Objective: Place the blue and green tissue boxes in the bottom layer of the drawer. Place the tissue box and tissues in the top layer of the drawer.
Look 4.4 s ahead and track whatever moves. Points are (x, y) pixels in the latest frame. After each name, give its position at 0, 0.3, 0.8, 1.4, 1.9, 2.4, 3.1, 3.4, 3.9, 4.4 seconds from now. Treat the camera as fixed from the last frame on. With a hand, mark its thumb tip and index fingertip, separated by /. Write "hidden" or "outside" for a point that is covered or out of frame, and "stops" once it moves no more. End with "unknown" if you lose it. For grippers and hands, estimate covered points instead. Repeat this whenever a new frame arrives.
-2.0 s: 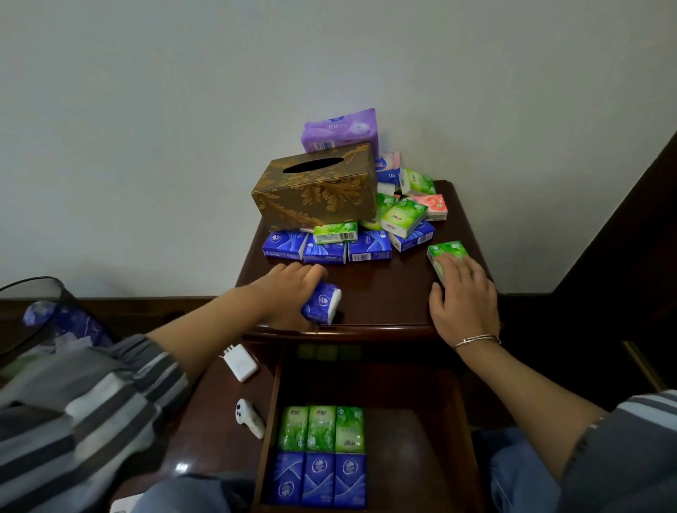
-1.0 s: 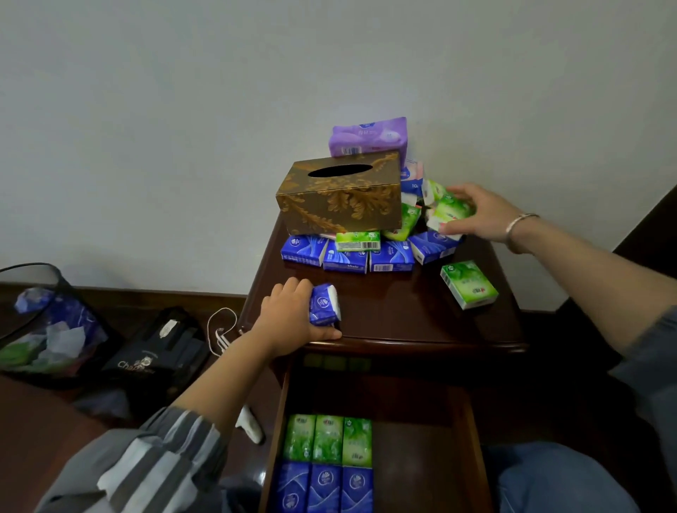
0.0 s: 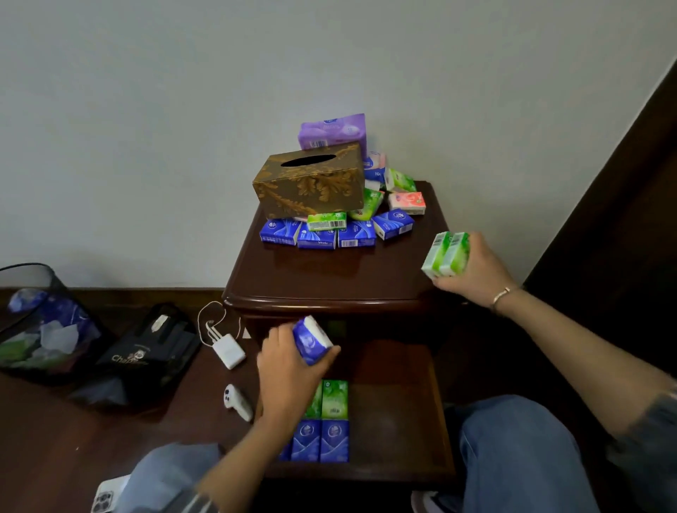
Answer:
pair of blue tissue packs: (311, 340) (384, 408) (388, 432) (387, 444) (376, 441) (364, 438) stops
green tissue pack: (436, 255) (447, 341) (452, 346) (442, 348) (433, 357) hidden hidden hidden hidden hidden
green tissue pack: (456, 254) (468, 346) (471, 350) (459, 352) (450, 359) (371, 395) (363, 403) (362, 400) stops
left hand: (337, 349)/(301, 339) (409, 418)/(367, 413) (391, 428)/(361, 397) (377, 419)/(377, 406) (390, 437)/(383, 437) (275, 395)/(271, 376) (277, 386)/(266, 376) (277, 387)/(267, 378) (279, 326)/(280, 314) (308, 196)/(300, 160)
right hand: (429, 283)/(455, 247) (439, 364)/(460, 337) (445, 366)/(467, 342) (434, 370)/(457, 340) (426, 380)/(447, 347) (369, 416)/(374, 376) (361, 397)/(361, 387) (361, 383)/(381, 371) (448, 264)/(455, 246) (418, 264)/(443, 245)

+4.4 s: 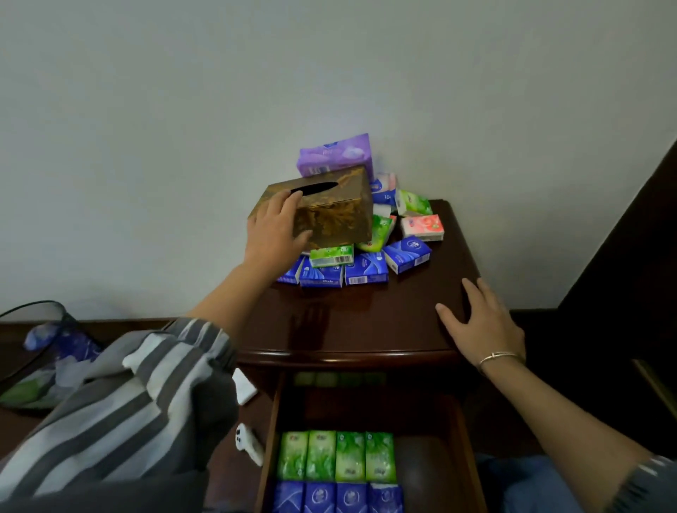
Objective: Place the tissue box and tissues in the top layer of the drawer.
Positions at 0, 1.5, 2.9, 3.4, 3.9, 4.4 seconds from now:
gold patterned tissue box: (315, 208) (174, 297) (143, 341) (209, 441) (349, 470) (350, 486)
blue tissue pack: (366, 269) (366, 269) (359, 273) (389, 281) (442, 423) (413, 458)
blue tissue pack: (406, 254) (395, 258) (380, 272) (412, 278) (467, 423) (438, 457)
left hand: (308, 231)/(298, 192) (173, 345)/(163, 297) (140, 399)/(132, 348) (194, 505)/(207, 435) (345, 512)/(354, 452) (329, 490)/(320, 454)
right hand: (439, 303)/(467, 277) (377, 277)/(388, 253) (366, 303)/(381, 266) (393, 314)/(418, 296) (450, 455)/(449, 454) (419, 487)/(416, 480)

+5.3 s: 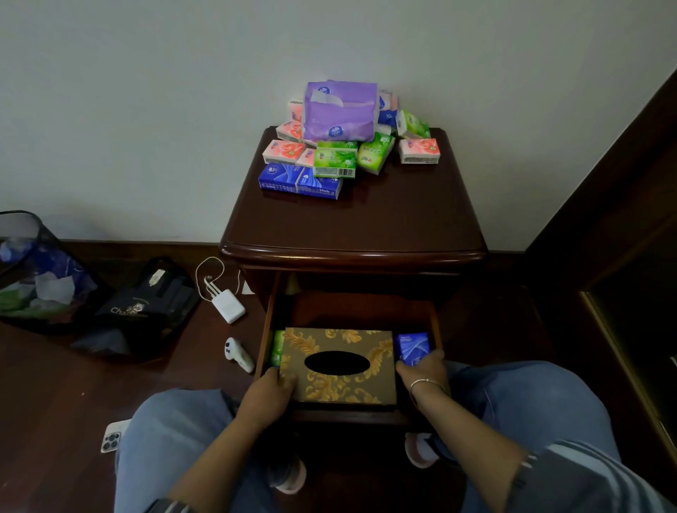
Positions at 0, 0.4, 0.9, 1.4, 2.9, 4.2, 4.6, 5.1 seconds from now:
gold patterned tissue box: (338, 367) (339, 367) (345, 335) (341, 328) (328, 313) (323, 312) stops
blue tissue pack: (414, 348) (407, 362) hidden hidden hidden hidden (400, 351) (399, 354)
left hand: (294, 372)/(284, 383) (294, 372)/(286, 375) (297, 344)/(289, 334) (295, 334)/(287, 331) (281, 339)/(276, 303) (296, 341)/(297, 307) (358, 369)/(367, 349) (350, 384)/(356, 355)
right hand: (396, 364)/(427, 357) (396, 365)/(407, 371) (390, 360)/(388, 342) (384, 341)/(395, 326) (365, 326)/(375, 302) (372, 339)/(368, 316) (410, 362)/(397, 338) (411, 375)/(398, 340)

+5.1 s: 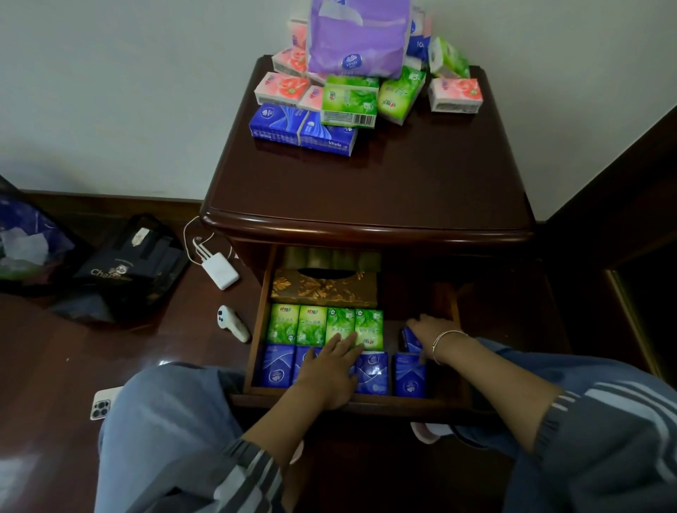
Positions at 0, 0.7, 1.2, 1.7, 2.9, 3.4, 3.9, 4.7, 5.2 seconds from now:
blue tissue pack: (411, 340) (423, 375) (423, 377) (429, 348) (427, 377) stops
blue tissue pack: (277, 123) (277, 123) (277, 123) (277, 123) (277, 123) (277, 123) (277, 123) (268, 129) (248, 159)
blue tissue pack: (327, 135) (327, 135) (327, 135) (327, 135) (327, 135) (327, 135) (327, 135) (331, 148) (323, 175)
left hand: (356, 371)/(363, 338) (358, 372)/(364, 337) (358, 373)/(364, 338) (357, 374)/(364, 338) (358, 373)/(364, 338) (357, 370)/(364, 338) (350, 268)/(371, 244) (317, 163)/(307, 127) (320, 196)/(302, 141)
right hand: (423, 361)/(409, 321) (423, 364)/(418, 349) (423, 365)/(415, 346) (435, 333)/(427, 317) (429, 358)/(419, 350) (426, 361)/(399, 336) (510, 207)/(514, 178) (449, 180)/(464, 154) (451, 183)/(466, 159)

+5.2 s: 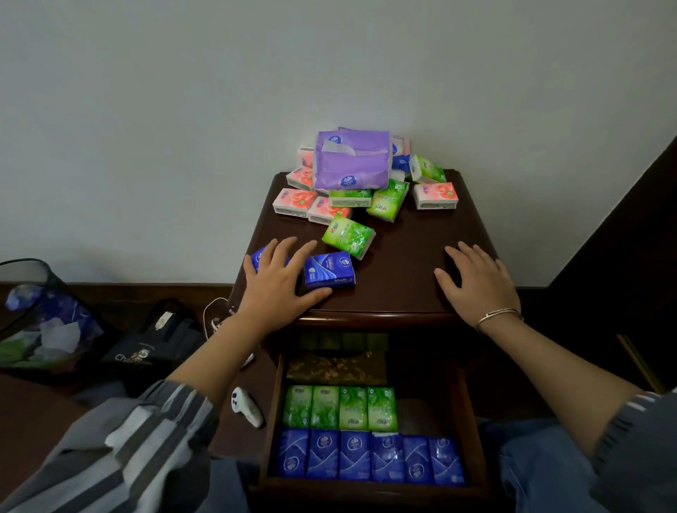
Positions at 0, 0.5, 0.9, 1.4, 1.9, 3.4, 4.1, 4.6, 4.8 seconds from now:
blue tissue pack: (268, 259) (251, 260) (250, 261) (248, 260) (244, 264) (250, 380) stops
blue tissue pack: (329, 270) (310, 264) (309, 265) (308, 265) (307, 264) (292, 372) stops
green tissue pack: (348, 236) (348, 236) (348, 236) (334, 239) (358, 249) (404, 402) (409, 410) stops
green tissue pack: (388, 200) (386, 202) (389, 220) (378, 224) hidden hidden (436, 396) stops
left hand: (327, 288)/(311, 243) (306, 278)/(287, 256) (305, 277)/(285, 258) (304, 277)/(285, 259) (306, 280)/(283, 261) (299, 391)/(276, 374) (299, 386)/(275, 375) stops
right hand: (439, 270)/(449, 248) (383, 218)/(394, 192) (380, 234)/(393, 219) (329, 246)/(360, 227) (354, 265)/(380, 246) (394, 408)/(424, 401) (429, 419)/(416, 385) (420, 413)/(414, 378) (412, 419)/(412, 380)

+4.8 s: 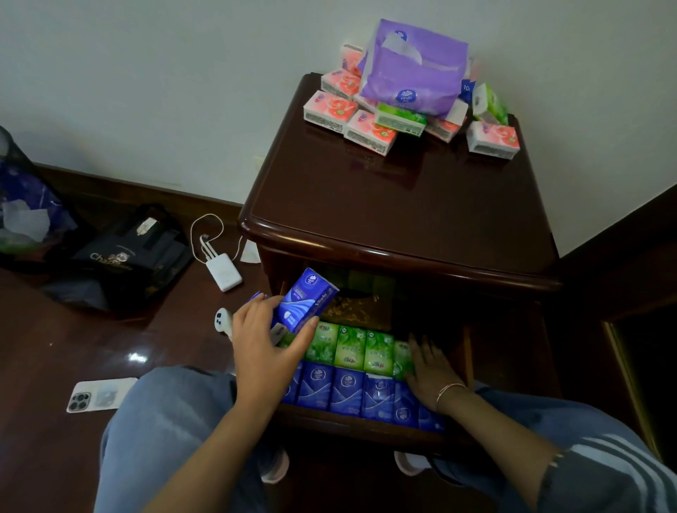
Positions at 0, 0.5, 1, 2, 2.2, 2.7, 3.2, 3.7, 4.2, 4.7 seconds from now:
blue tissue pack: (257, 303) (281, 310) (370, 371) (403, 392) (409, 403) (407, 398) (407, 398) hidden hidden hidden
blue tissue pack: (306, 299) (331, 316) (469, 374) (434, 414) (432, 411) (436, 404) (436, 404) hidden hidden hidden
green tissue pack: (430, 350) (426, 358) (431, 364) stops
green tissue pack: (400, 120) (400, 120) (400, 120) (400, 120) (400, 120) (400, 120) (400, 120) (412, 147) (426, 177) (417, 183)
left hand: (314, 319)/(290, 301) (338, 338)/(313, 315) (404, 395)/(408, 366) (396, 399)/(407, 378) (403, 398)/(401, 385) (402, 364)/(407, 336) (392, 165)/(399, 131) (396, 143)/(407, 132) (415, 194)/(413, 173) (427, 198)/(413, 179)
right hand: (407, 368)/(413, 332) (417, 365)/(420, 351) (479, 379)/(473, 358) (445, 389)/(441, 384) (445, 389)/(444, 398) (490, 342)/(476, 319) (469, 203)/(483, 179) (469, 201)/(485, 176) (471, 202)/(483, 183) (497, 102)/(517, 87)

